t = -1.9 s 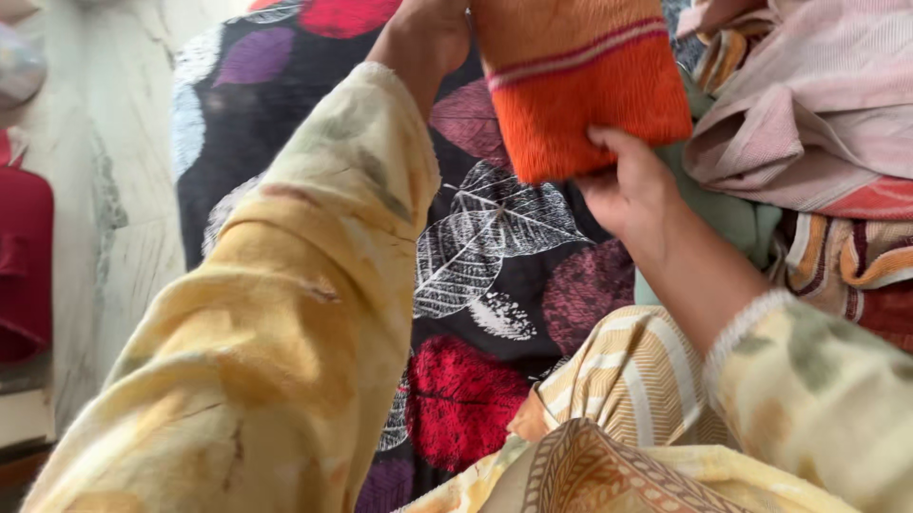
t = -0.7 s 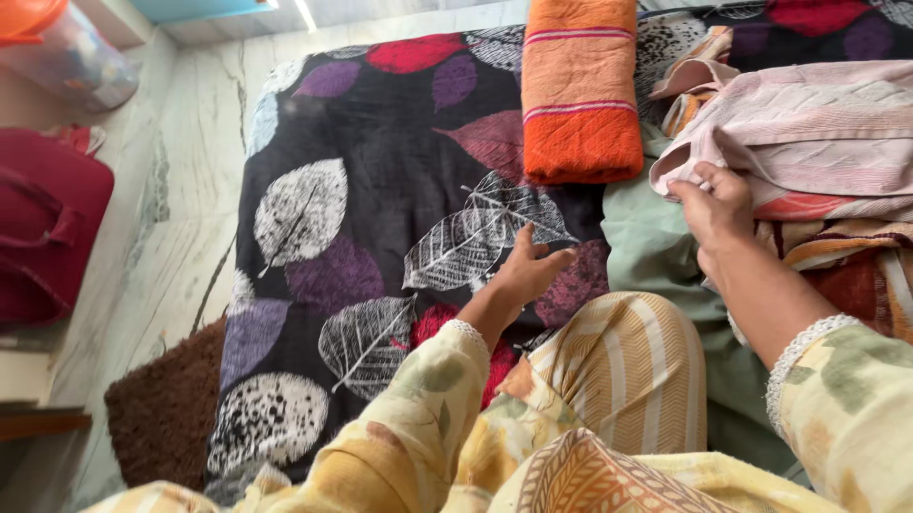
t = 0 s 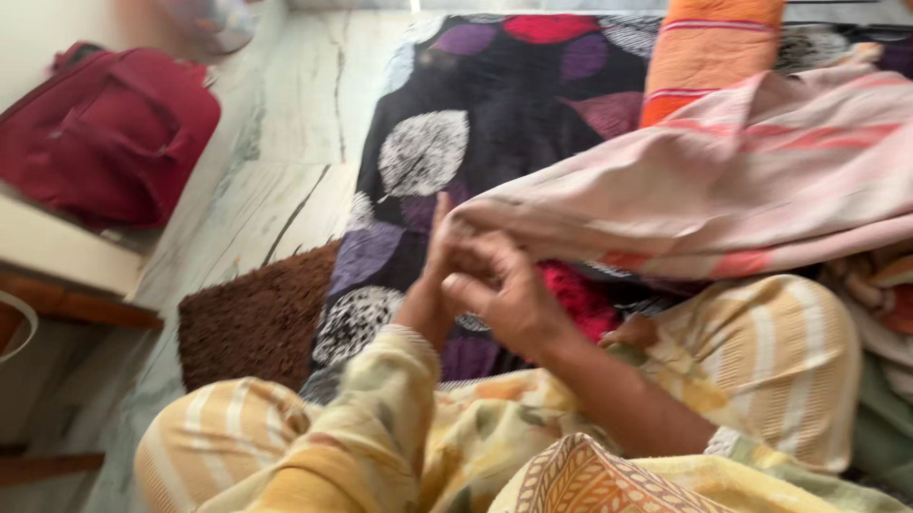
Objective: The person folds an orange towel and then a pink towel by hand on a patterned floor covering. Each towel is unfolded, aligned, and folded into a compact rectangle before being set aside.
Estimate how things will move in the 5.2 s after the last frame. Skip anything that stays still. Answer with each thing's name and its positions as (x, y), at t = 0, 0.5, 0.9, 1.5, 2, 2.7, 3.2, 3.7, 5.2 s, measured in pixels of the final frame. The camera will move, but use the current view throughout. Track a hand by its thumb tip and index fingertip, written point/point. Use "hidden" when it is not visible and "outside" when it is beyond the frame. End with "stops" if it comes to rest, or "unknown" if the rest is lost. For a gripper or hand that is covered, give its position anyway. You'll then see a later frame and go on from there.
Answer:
pink towel with red stripes: (706, 185) (624, 224) (620, 210) (554, 222) (567, 215) (539, 239) (535, 239) (532, 231) (540, 225)
left hand: (448, 199)/(497, 194) (411, 308)/(413, 286) (385, 276)/(378, 241) (331, 291)/(282, 255) (511, 304)/(498, 259) (448, 389)/(434, 378) (443, 328)/(432, 332) (442, 277)/(441, 278) (497, 257)/(502, 260)
right hand: (451, 279)/(446, 242) (432, 319)/(421, 307) (559, 256)/(555, 244) (540, 271)/(554, 237) (620, 239)/(629, 243) (603, 239)/(625, 210) (576, 238)/(589, 230) (496, 275)/(491, 277) (502, 261)/(492, 242)

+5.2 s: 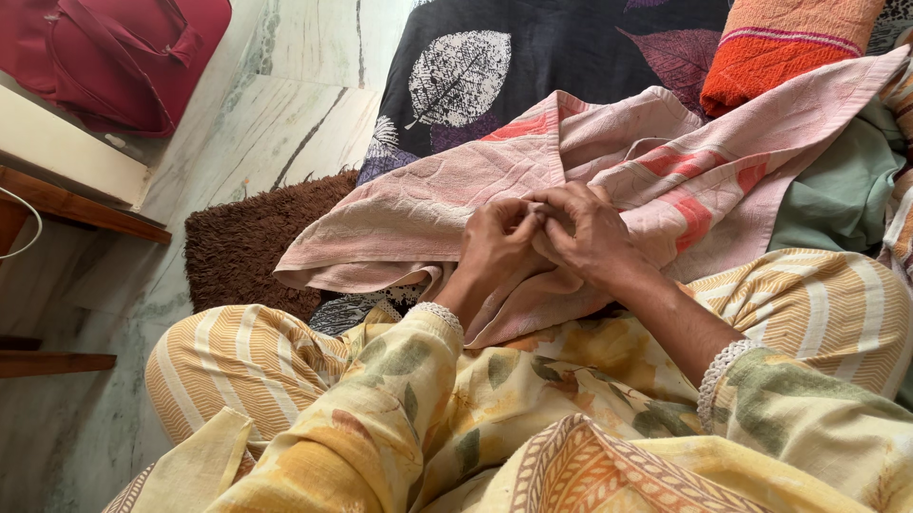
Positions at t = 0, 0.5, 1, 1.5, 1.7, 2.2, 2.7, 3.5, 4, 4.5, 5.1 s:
pink towel with red stripes: (592, 185) (573, 200) (522, 214) (494, 227) (481, 227) (486, 227) (484, 225) (485, 225) (482, 224) (497, 227) (512, 217)
left hand: (535, 214)/(537, 219) (411, 190)/(422, 203) (254, 245)/(275, 257) (231, 260)/(247, 260) (233, 266)/(247, 263) (240, 275)/(257, 272) (240, 271)/(255, 270) (241, 271)/(256, 268) (240, 264)/(255, 262) (232, 248)/(243, 247) (223, 222)/(236, 224)
right hand: (541, 220)/(532, 198) (534, 224)/(518, 205) (540, 227)/(535, 209) (628, 202)/(620, 172) (634, 191)/(657, 150) (674, 164)/(667, 143) (651, 187)/(650, 179) (637, 217)/(611, 194) (642, 188)/(640, 180) (674, 142)/(688, 144) (733, 107)/(729, 119)

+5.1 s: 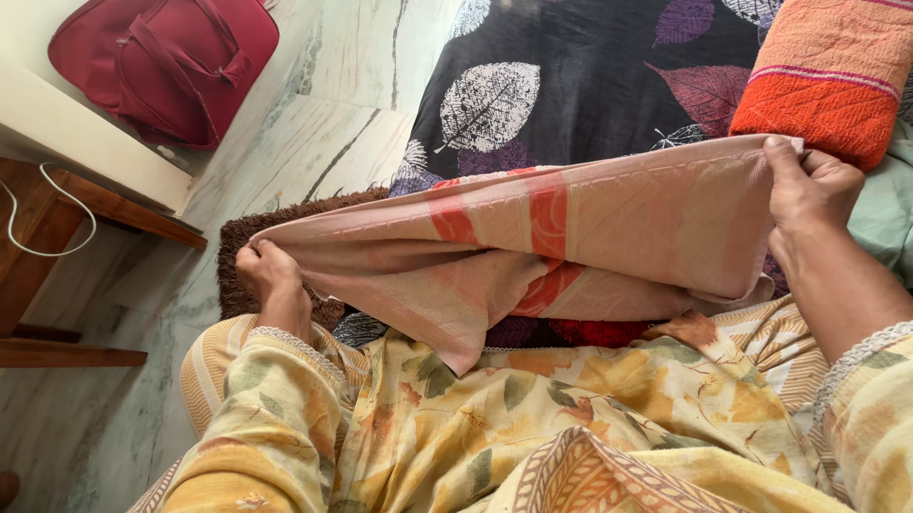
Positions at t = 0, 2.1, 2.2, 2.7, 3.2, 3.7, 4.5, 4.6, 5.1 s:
pink towel with red stripes: (535, 242) outside outside (578, 116) (566, 143) (563, 143) (563, 139) (561, 136) (550, 147)
right hand: (769, 134)/(765, 146) outside outside (795, 261)/(786, 240) (765, 272)/(782, 279) (719, 236)/(728, 226) (707, 209)/(710, 193) (743, 193)/(741, 181) (744, 223)/(745, 228)

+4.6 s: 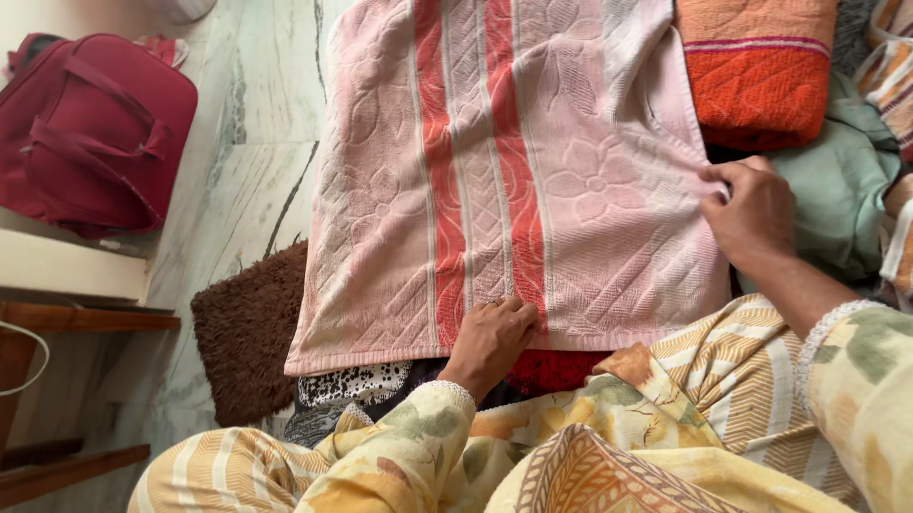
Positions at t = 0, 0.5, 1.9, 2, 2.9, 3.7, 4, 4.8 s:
pink towel with red stripes: (499, 171) (500, 167) (512, 198) (510, 198) (510, 220) (503, 180) (514, 171) (507, 253)
left hand: (540, 325)/(528, 321) (525, 339)/(513, 320) (339, 351)/(331, 382) (332, 356)/(324, 364) (341, 390)/(327, 404) (298, 280)/(310, 276) (340, 283)/(329, 274) (311, 387)/(308, 380)
right hand: (709, 194)/(706, 180) (719, 218)/(723, 218) (760, 294)/(770, 269) (764, 282)/(768, 262) (795, 253)/(776, 262) (755, 179)/(750, 174) (711, 183)/(717, 178) (743, 288)/(768, 255)

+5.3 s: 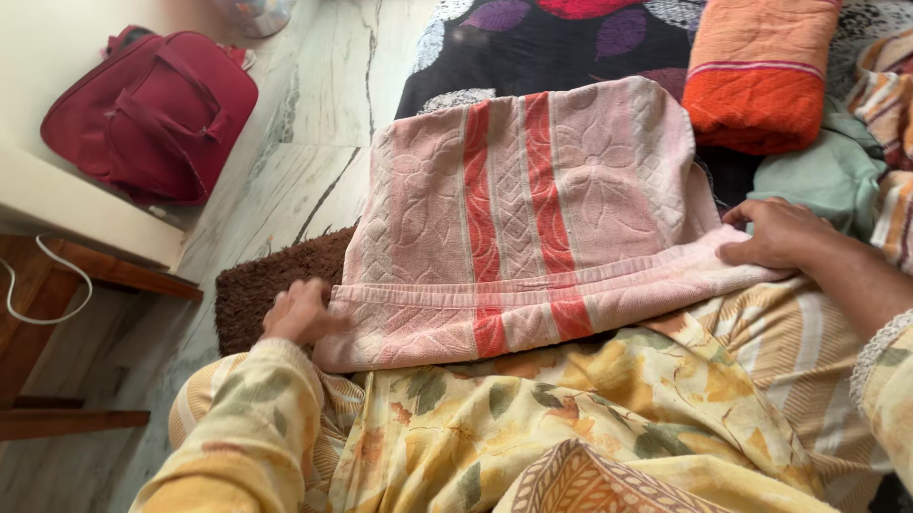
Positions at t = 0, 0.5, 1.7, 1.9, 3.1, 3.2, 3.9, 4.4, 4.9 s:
pink towel with red stripes: (531, 228) (529, 227) (518, 212) (517, 210) (524, 229) (528, 232) (523, 218) (532, 227) (531, 234)
left hand: (353, 327)/(328, 298) (382, 216)/(359, 215) (361, 121)/(368, 138) (349, 120)/(350, 129) (331, 123)/(313, 106) (336, 128)/(317, 110) (445, 267)/(428, 228) (438, 313)/(429, 272) (400, 331)/(398, 301)
right hand: (723, 257)/(736, 218) (678, 179)/(689, 166) (637, 110)/(630, 129) (664, 82)/(658, 91) (689, 82)/(686, 66) (696, 83)/(693, 70) (691, 231)/(698, 240) (735, 258)/(754, 246) (711, 286)/(698, 259)

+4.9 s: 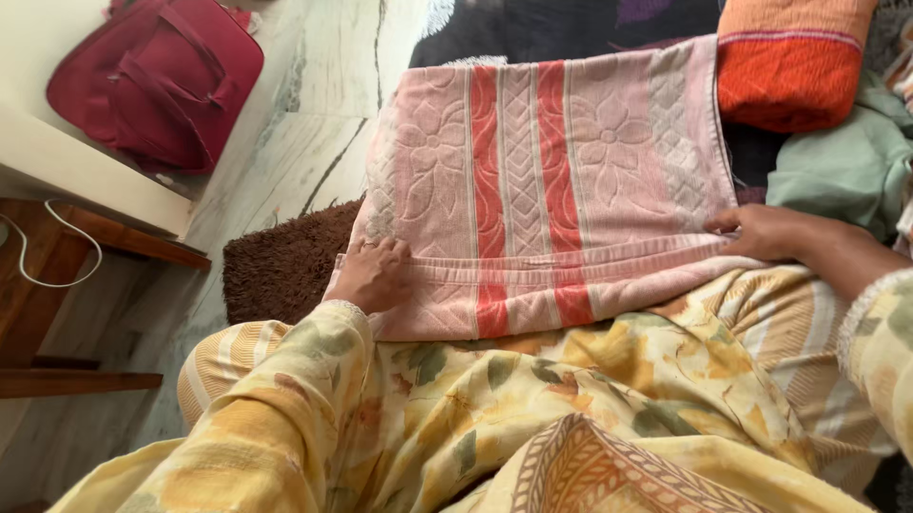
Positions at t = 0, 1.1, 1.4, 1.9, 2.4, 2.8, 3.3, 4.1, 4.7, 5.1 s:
pink towel with red stripes: (539, 197) (544, 197) (544, 198) (543, 194) (545, 183) (539, 134) (563, 143) (547, 135) (560, 130) (557, 136)
left hand: (406, 286)/(405, 257) (358, 268)/(353, 268) (337, 255)/(336, 253) (352, 257)/(346, 244) (341, 196)/(335, 197) (331, 69)/(331, 74) (401, 93)/(359, 59) (382, 215)/(336, 226) (392, 203)/(390, 216) (359, 201)/(362, 206)
right hand: (716, 255)/(705, 229) (730, 254)/(728, 242) (740, 222)/(746, 215) (736, 223)/(739, 206) (749, 171)/(759, 162) (767, 42)/(766, 32) (733, 52)/(749, 17) (714, 192)/(745, 193) (741, 184)/(747, 183) (764, 181)/(775, 186)

